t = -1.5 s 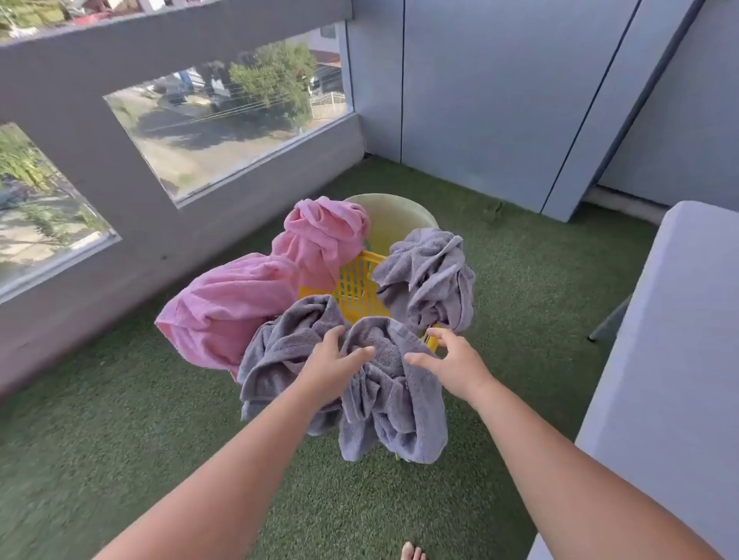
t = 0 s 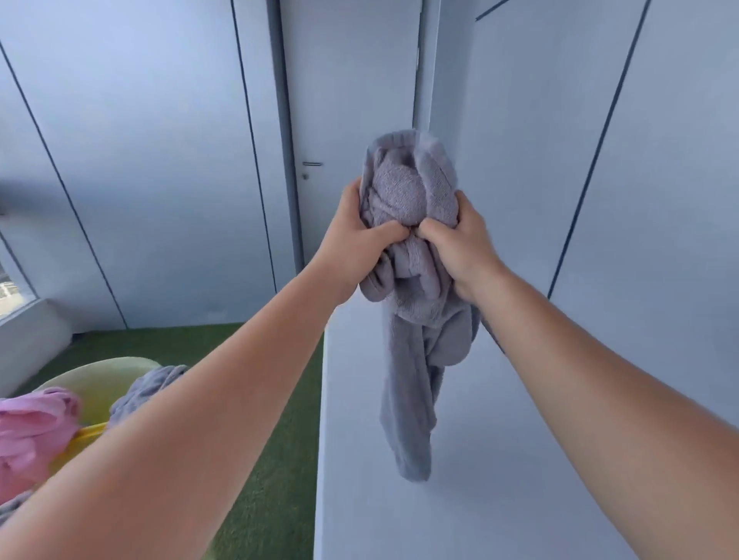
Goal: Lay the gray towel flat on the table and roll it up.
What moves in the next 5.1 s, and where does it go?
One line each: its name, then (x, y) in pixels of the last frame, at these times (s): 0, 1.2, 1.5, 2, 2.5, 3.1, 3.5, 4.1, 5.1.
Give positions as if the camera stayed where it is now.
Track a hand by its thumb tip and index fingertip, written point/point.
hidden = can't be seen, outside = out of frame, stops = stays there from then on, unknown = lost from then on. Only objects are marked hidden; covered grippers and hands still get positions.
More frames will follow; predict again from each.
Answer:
gray towel: (416, 277) (471, 368) (473, 377) (459, 399) (458, 279) (445, 209) (438, 299) (450, 366) (479, 457)
left hand: (405, 235)/(385, 191) (376, 332)/(371, 349) (395, 356)/(387, 372) (437, 403)/(426, 405) (382, 236)/(389, 234) (322, 221)/(341, 217) (329, 342)/(333, 341) (308, 482)/(311, 469) outside
right hand: (421, 231)/(425, 210) (559, 355)/(571, 351) (531, 352)/(548, 364) (483, 412)/(475, 395) (477, 277)/(479, 276) (546, 223)/(531, 216) (546, 330)/(538, 321) (616, 444)/(616, 435) outside

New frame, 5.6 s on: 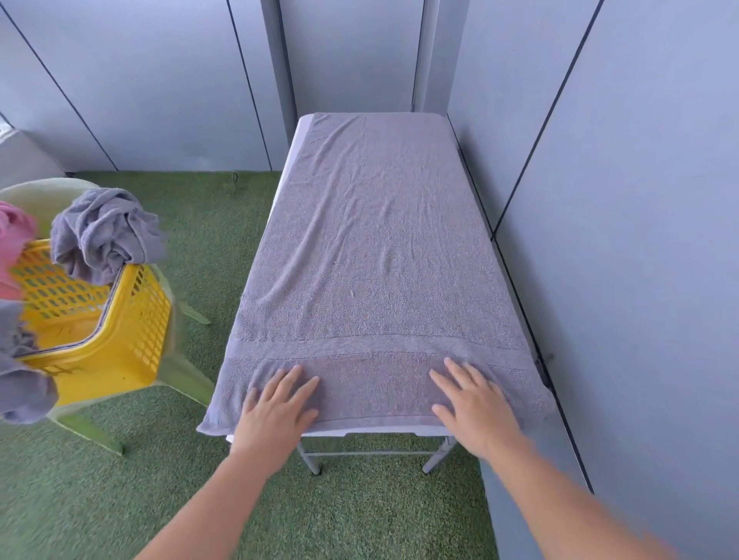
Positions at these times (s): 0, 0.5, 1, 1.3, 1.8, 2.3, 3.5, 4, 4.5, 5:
left hand: (318, 408)/(315, 372) (366, 336)/(369, 308) (323, 288)/(323, 274) (346, 259)/(349, 247) (338, 214)/(337, 212) (303, 220)/(296, 222) (307, 223)/(293, 206) (343, 279)/(333, 260) (366, 309)/(361, 287) (346, 351)/(341, 321)
right hand: (435, 404)/(434, 367) (392, 350)/(393, 310) (434, 307)/(443, 282) (381, 279)/(386, 253) (410, 232)/(416, 212) (446, 219)/(454, 215) (413, 234)/(426, 216) (379, 281)/(387, 259) (371, 306)/(378, 280) (375, 348)/(384, 315)

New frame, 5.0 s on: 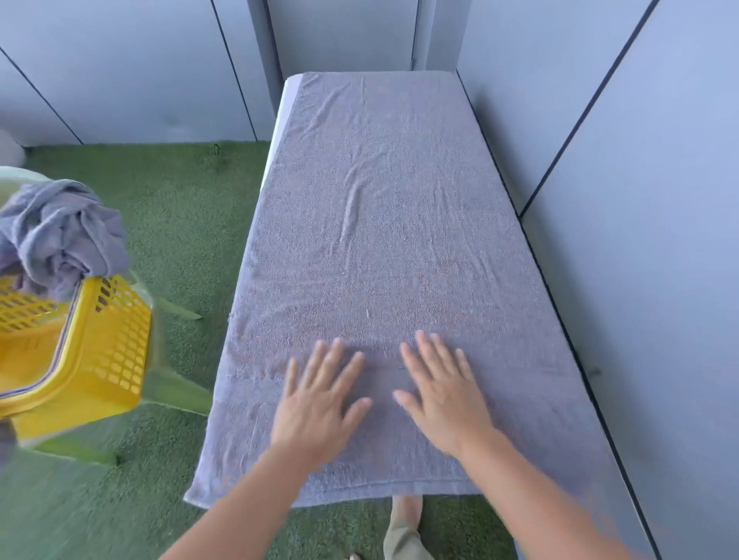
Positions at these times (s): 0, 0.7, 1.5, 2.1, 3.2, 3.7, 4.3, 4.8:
gray towel: (390, 289) (390, 289) (408, 291) (401, 280) (399, 263) (398, 259) (388, 255) (397, 238)
left hand: (365, 395)/(357, 352) (352, 520)/(339, 453) (222, 497)/(235, 489) (221, 489)/(231, 457) (233, 441)/(242, 411) (229, 413)/(231, 422) (274, 431)/(281, 407) (280, 381)/(287, 379)
right hand: (401, 387)/(409, 343) (428, 524)/(430, 452) (617, 481)/(600, 468) (599, 465)/(582, 443) (578, 420)/(561, 398) (566, 387)/(570, 404) (528, 417)/(511, 385) (518, 365)/(516, 370)

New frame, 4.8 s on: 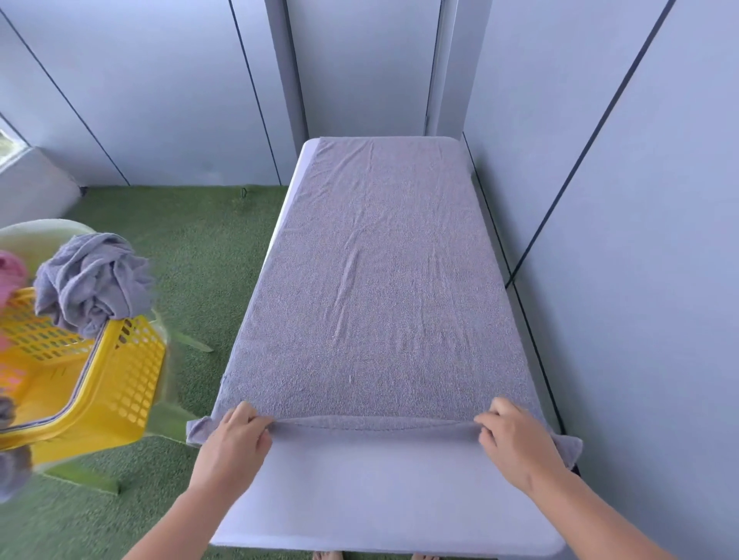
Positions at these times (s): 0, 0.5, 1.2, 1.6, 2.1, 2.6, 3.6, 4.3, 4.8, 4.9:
gray towel: (379, 303) (378, 298) (376, 290) (377, 286) (377, 282) (380, 284) (378, 285) (379, 277) stops
left hand: (261, 432)/(269, 429) (270, 432)/(280, 418) (265, 395)/(267, 400) (278, 404)/(280, 401) (269, 385)/(278, 384) (276, 396)/(279, 399) (278, 391)/(280, 396) (279, 389)/(275, 393) (278, 377)/(285, 375) (282, 388)/(289, 378)
right hand: (488, 431)/(485, 436) (502, 444)/(483, 417) (495, 413)/(484, 403) (485, 409)/(484, 411) (491, 403)/(480, 392) (481, 403)/(482, 409) (479, 405)/(480, 407) (478, 402)/(482, 402) (487, 394)/(475, 383) (491, 412)/(476, 385)

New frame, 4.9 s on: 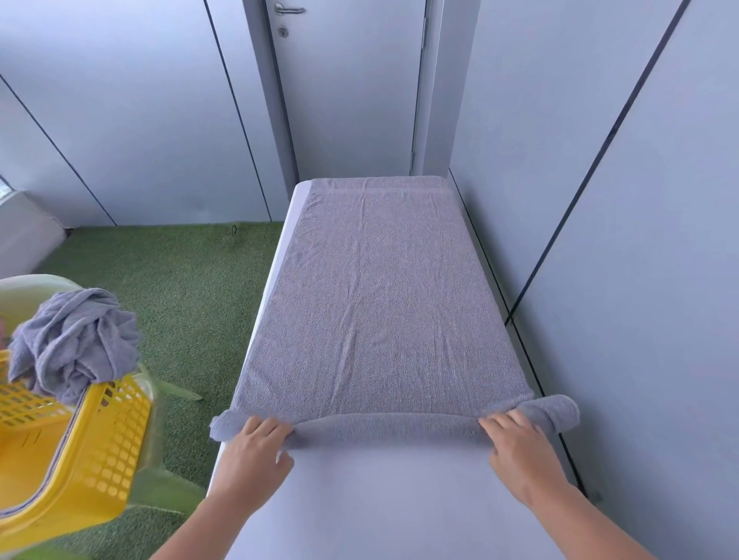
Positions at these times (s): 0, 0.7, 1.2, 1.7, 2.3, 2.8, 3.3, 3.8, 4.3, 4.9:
gray towel: (381, 326) (382, 326) (384, 333) (384, 328) (383, 334) (383, 329) (383, 337) (383, 334) (384, 339) (386, 344)
left hand: (281, 459)/(288, 446) (276, 442)/(284, 446) (280, 471)/(269, 472) (275, 442)/(278, 442) (269, 453)/(273, 455) (276, 473)/(276, 446) (263, 454)/(262, 455) (268, 470)/(277, 446) (264, 453)/(270, 449) (274, 468)/(271, 464)
right hand: (507, 473)/(488, 443) (502, 441)/(486, 429) (494, 459)/(502, 467) (508, 449)/(503, 442) (508, 455)/(506, 458) (516, 470)/(506, 461) (516, 472)/(507, 467) (513, 471)/(514, 472) (523, 467)/(512, 457) (515, 482)/(523, 475)

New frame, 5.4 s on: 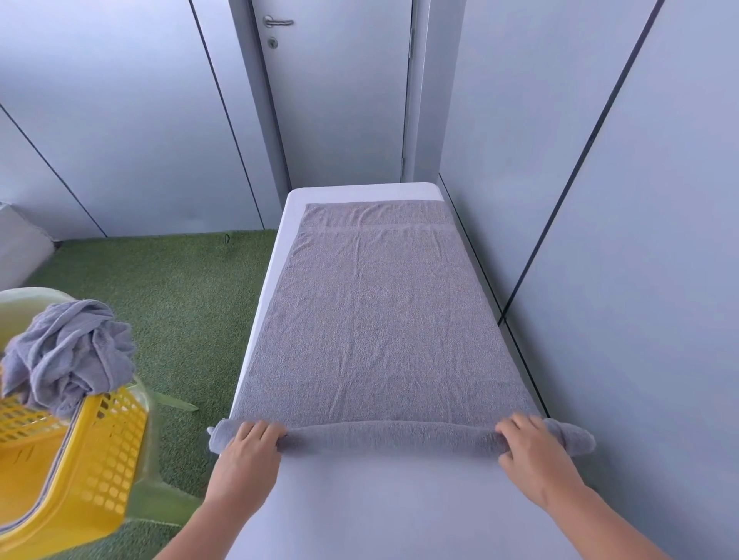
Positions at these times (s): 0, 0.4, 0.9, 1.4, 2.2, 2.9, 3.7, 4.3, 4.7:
gray towel: (383, 341) (384, 350) (385, 342) (384, 349) (384, 351) (385, 349) (386, 352) (386, 352) (386, 359)
left hand: (272, 456)/(281, 444) (274, 473)/(274, 467) (271, 465)/(282, 442) (273, 465)/(272, 466) (271, 459)/(276, 458) (270, 474)/(277, 454) (278, 473)/(284, 451) (274, 452)/(286, 441) (275, 455)/(282, 451)
right hand: (515, 468)/(503, 448) (503, 455)/(513, 461) (511, 460)/(507, 448) (510, 466)/(516, 463) (519, 486)/(524, 466) (524, 482)/(523, 470) (516, 480)/(512, 465) (516, 466)/(504, 448) (510, 466)/(520, 462)

